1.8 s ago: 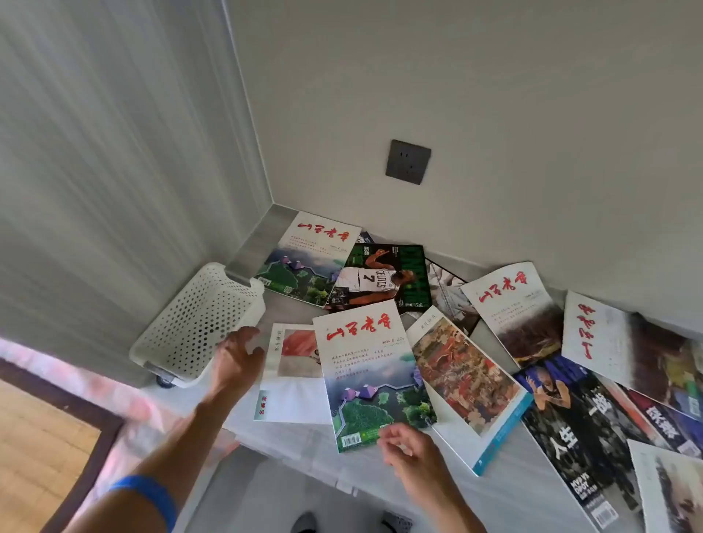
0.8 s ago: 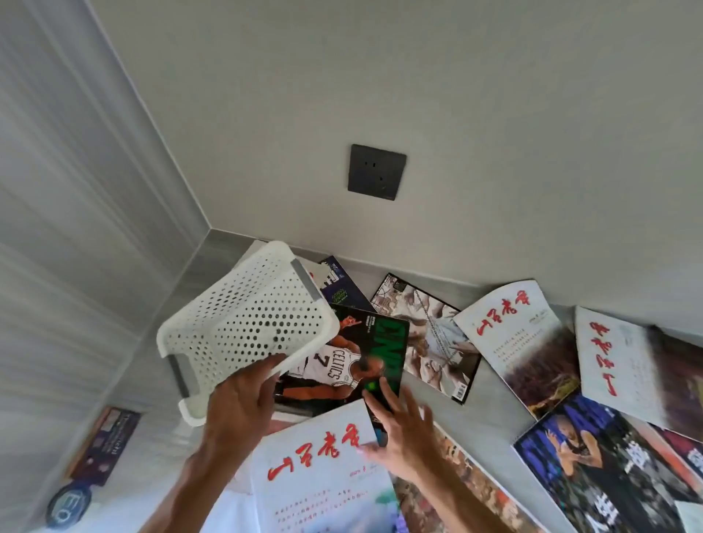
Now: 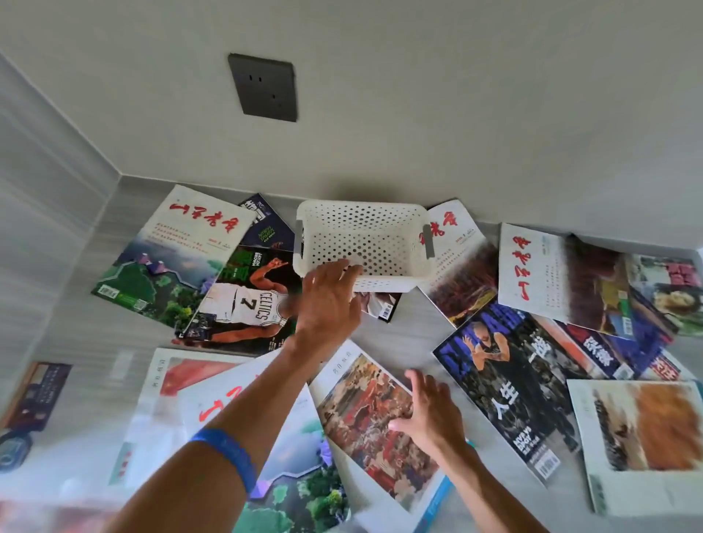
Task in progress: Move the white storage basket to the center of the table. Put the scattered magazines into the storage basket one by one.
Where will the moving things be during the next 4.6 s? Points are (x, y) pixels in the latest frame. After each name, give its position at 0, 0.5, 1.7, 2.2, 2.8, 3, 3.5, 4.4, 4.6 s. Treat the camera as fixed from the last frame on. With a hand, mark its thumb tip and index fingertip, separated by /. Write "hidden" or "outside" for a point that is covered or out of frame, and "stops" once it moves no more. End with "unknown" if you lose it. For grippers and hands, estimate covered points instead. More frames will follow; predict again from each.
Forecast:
white perforated storage basket: (365, 245) (365, 292) stops
white magazine with pink landscape cover: (376, 434) (429, 391) (371, 212) (366, 207) (366, 207) (366, 207) (366, 207) hidden hidden
white magazine with green landscape cover: (275, 451) (275, 451) (275, 451) (275, 451) (261, 464) (267, 432) (369, 175) (363, 217) (363, 217)
white magazine with purple night-scene cover: (163, 412) (163, 412) (163, 412) (163, 412) (163, 412) (163, 412) (163, 412) (207, 439) (202, 438)
left hand: (354, 298)/(357, 272) (363, 416)/(361, 385) (313, 209)/(318, 198) (298, 257)/(297, 242) (210, 446)/(207, 436) (217, 409)/(226, 398) (289, 158)/(301, 144) (220, 432)/(200, 393) (211, 434)/(145, 404)
right hand: (389, 423)/(409, 375) (433, 383)/(435, 382) (421, 212)/(413, 203) (411, 237)/(411, 218) (322, 454)/(323, 446) (324, 439)/(326, 426) (422, 218)/(411, 213) (288, 413)/(287, 390) (285, 431)/(283, 396)

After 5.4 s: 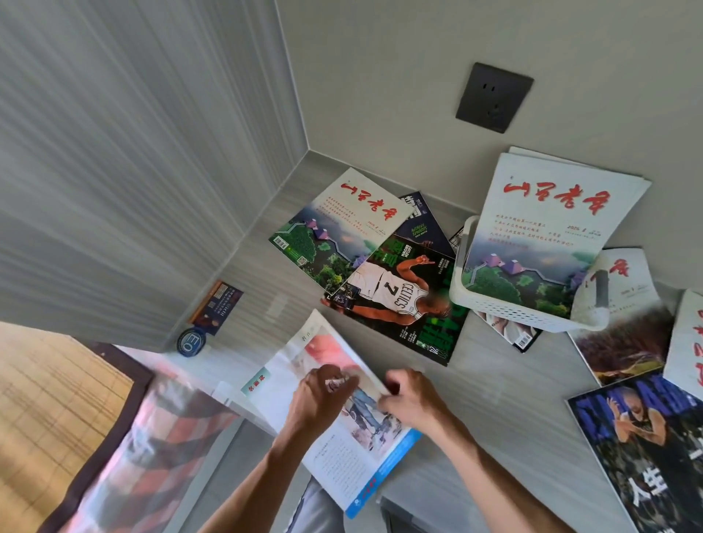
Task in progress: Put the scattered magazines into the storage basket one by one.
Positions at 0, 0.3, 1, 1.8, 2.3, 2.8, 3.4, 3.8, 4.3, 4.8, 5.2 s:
white magazine with purple night-scene cover: (330, 412) (371, 356) (569, 203) (539, 228) (539, 228) (539, 228) hidden hidden hidden hidden hidden
white magazine with green landscape cover: (341, 231) (341, 231) (341, 231) (340, 226) (355, 300) (380, 328) (574, 232) (537, 240) stops
white magazine with brown forest cover: (688, 343) (688, 343) (688, 343) (688, 343) (688, 343) (688, 343) (688, 343) (688, 343) (688, 343) outside outside
left hand: (357, 378)/(345, 377) (370, 349)/(378, 338) (504, 201)/(506, 198) (346, 290)/(337, 263) (361, 375)/(362, 372) (341, 329)/(344, 318) (492, 244)/(507, 230) (488, 242)/(481, 223) (602, 394)/(615, 358) (653, 447)/(664, 413) (663, 468)/(671, 438)
right hand: (384, 401)/(386, 397) (399, 375)/(402, 375) (623, 239)/(614, 235) (418, 311)/(411, 306) (384, 338)/(390, 333) (443, 358)/(438, 347) (640, 264)/(649, 245) (601, 260)/(613, 237) (689, 443)/(690, 421) outside outside

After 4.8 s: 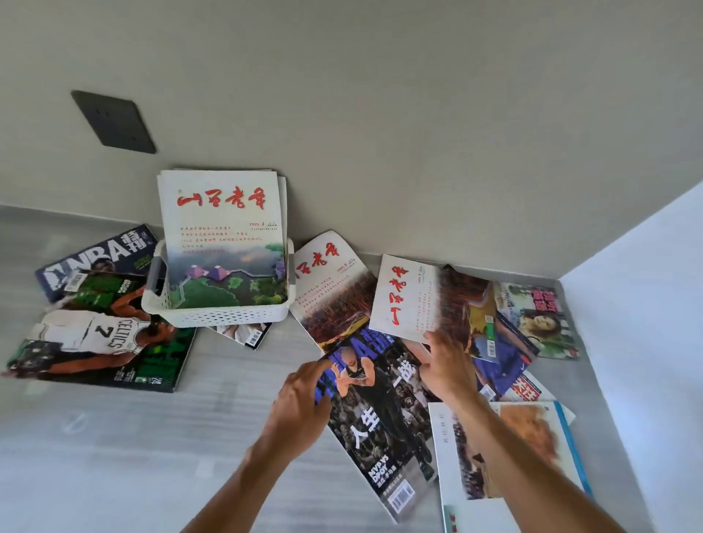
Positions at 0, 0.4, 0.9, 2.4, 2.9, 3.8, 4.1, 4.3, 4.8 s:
white magazine with brown forest cover: (434, 306) (434, 317) (322, 383) (219, 241) (219, 241) (219, 241) (219, 241) (219, 241) hidden
white magazine with brown forest cover: (511, 467) (511, 467) (511, 467) (511, 467) (443, 461) (326, 312) (225, 209) (219, 218) (224, 245)
left hand: (323, 392)/(331, 358) (345, 406)/(351, 377) (312, 393)/(315, 370) (334, 398)/(346, 379) (409, 433)/(384, 402) (260, 329)/(266, 312) (154, 227)/(162, 220) (157, 236)/(161, 226) (245, 330)/(256, 313)
right hand: (425, 366)/(426, 337) (423, 354)/(434, 342) (326, 430)/(318, 400) (418, 430)/(418, 411) (423, 508)/(443, 452) (368, 326)/(355, 307) (274, 193)/(263, 176) (266, 199)/(259, 188) (319, 377)/(322, 346)

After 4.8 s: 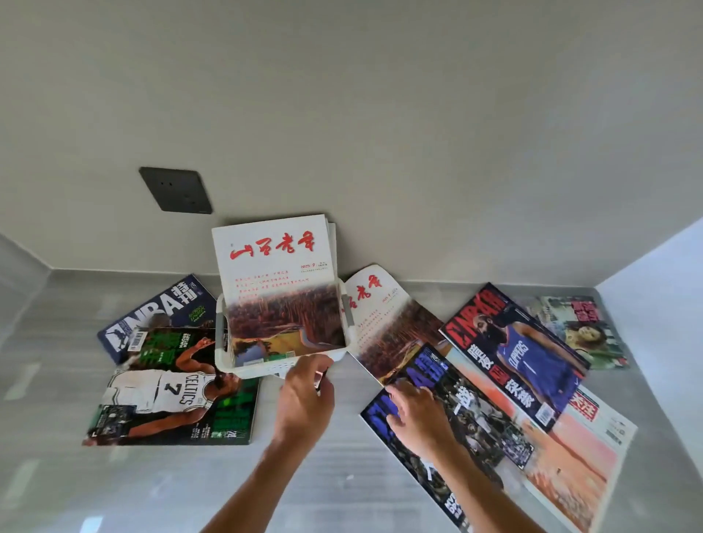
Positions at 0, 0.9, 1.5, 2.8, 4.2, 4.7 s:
white perforated storage basket: (275, 365) (275, 365) (275, 365) (332, 371) (372, 373) (349, 372)
white magazine with brown forest cover: (390, 322) (398, 314) (477, 351) (363, 300) stops
fashion magazine with woman in white: (310, 378) (310, 378) (310, 378) (310, 378) (230, 337) (199, 390)
left hand: (323, 381)/(332, 363) (416, 357)/(415, 355) (446, 396)/(451, 380) (244, 342)/(254, 336) (214, 391)/(211, 371) (317, 447)/(302, 420)
right hand: (389, 416)/(386, 383) (455, 489)/(455, 427) (531, 397)/(506, 391) (386, 372)/(375, 374) (420, 369)/(413, 380) (454, 443)/(466, 412)

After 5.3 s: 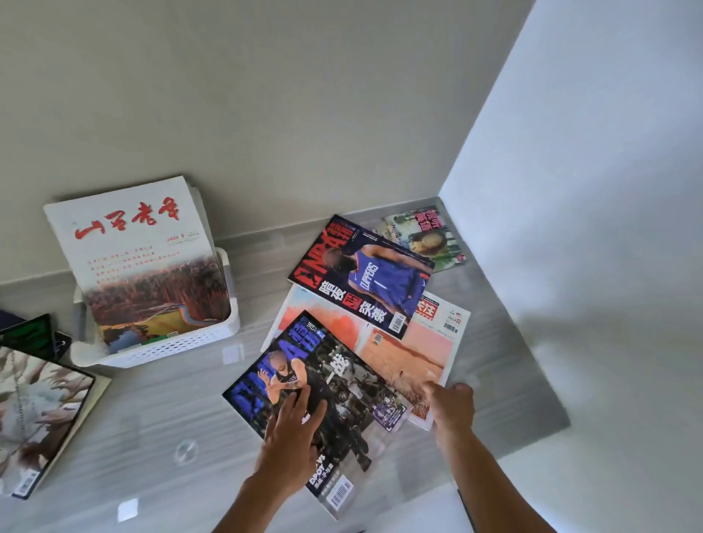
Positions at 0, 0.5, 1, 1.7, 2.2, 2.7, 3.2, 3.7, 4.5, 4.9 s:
NBA magazine with blue title, black and white covers: (319, 407) (311, 407) (277, 424) (144, 459) (72, 209) (139, 262) stops
NBA magazine with Clippers player and big red 3 covers: (362, 275) (362, 275) (362, 275) (362, 275) (362, 275) (362, 275) (358, 282) (329, 370) (222, 392) (172, 364)
left hand: (311, 437)/(322, 392) (280, 442)/(247, 414) (227, 422)/(224, 403) (140, 461)/(144, 446) outside (67, 295)/(45, 268) (280, 357)/(290, 330) (301, 401)/(307, 385) (160, 408)/(180, 376) (82, 404)/(89, 389)
right hand: (422, 385)/(437, 393) (381, 391)/(389, 370) (321, 430)/(329, 425) (205, 407)/(226, 369) (137, 186)/(138, 185) (209, 259)/(217, 231) (331, 362)/(352, 331) (352, 336)/(371, 342) (261, 358)/(267, 339) (227, 353)/(222, 348)

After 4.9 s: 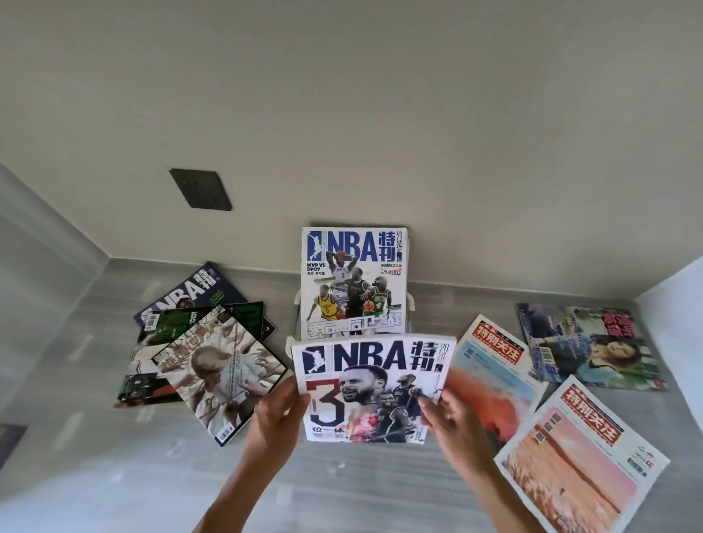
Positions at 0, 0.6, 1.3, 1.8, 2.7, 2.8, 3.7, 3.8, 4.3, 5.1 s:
NBA magazine with Clippers player and big red 3 covers: (370, 390) (352, 294) (352, 294) (371, 404) (368, 410) (356, 293) stops
Special Focus magazine with blue and red cover: (494, 379) (494, 379) (494, 379) (494, 379) (494, 379) (494, 379) (494, 379) (494, 379) (483, 418) (380, 269)
left hand: (306, 397)/(318, 388) (323, 368)/(329, 341) (322, 439)/(313, 401) (332, 397)/(313, 373) (325, 394)/(310, 369) (308, 423)/(297, 394) (299, 340)/(299, 318) (337, 359)/(337, 328) (458, 424)/(442, 397) (339, 288)/(342, 281)
right hand: (420, 400)/(414, 393) (375, 350)/(379, 330) (407, 435)/(424, 402) (402, 387)/(413, 366) (407, 405)/(422, 377) (416, 451)/(431, 421) (419, 354)/(414, 359) (448, 371)/(444, 371) (488, 508)/(499, 458) (423, 289)/(422, 294)

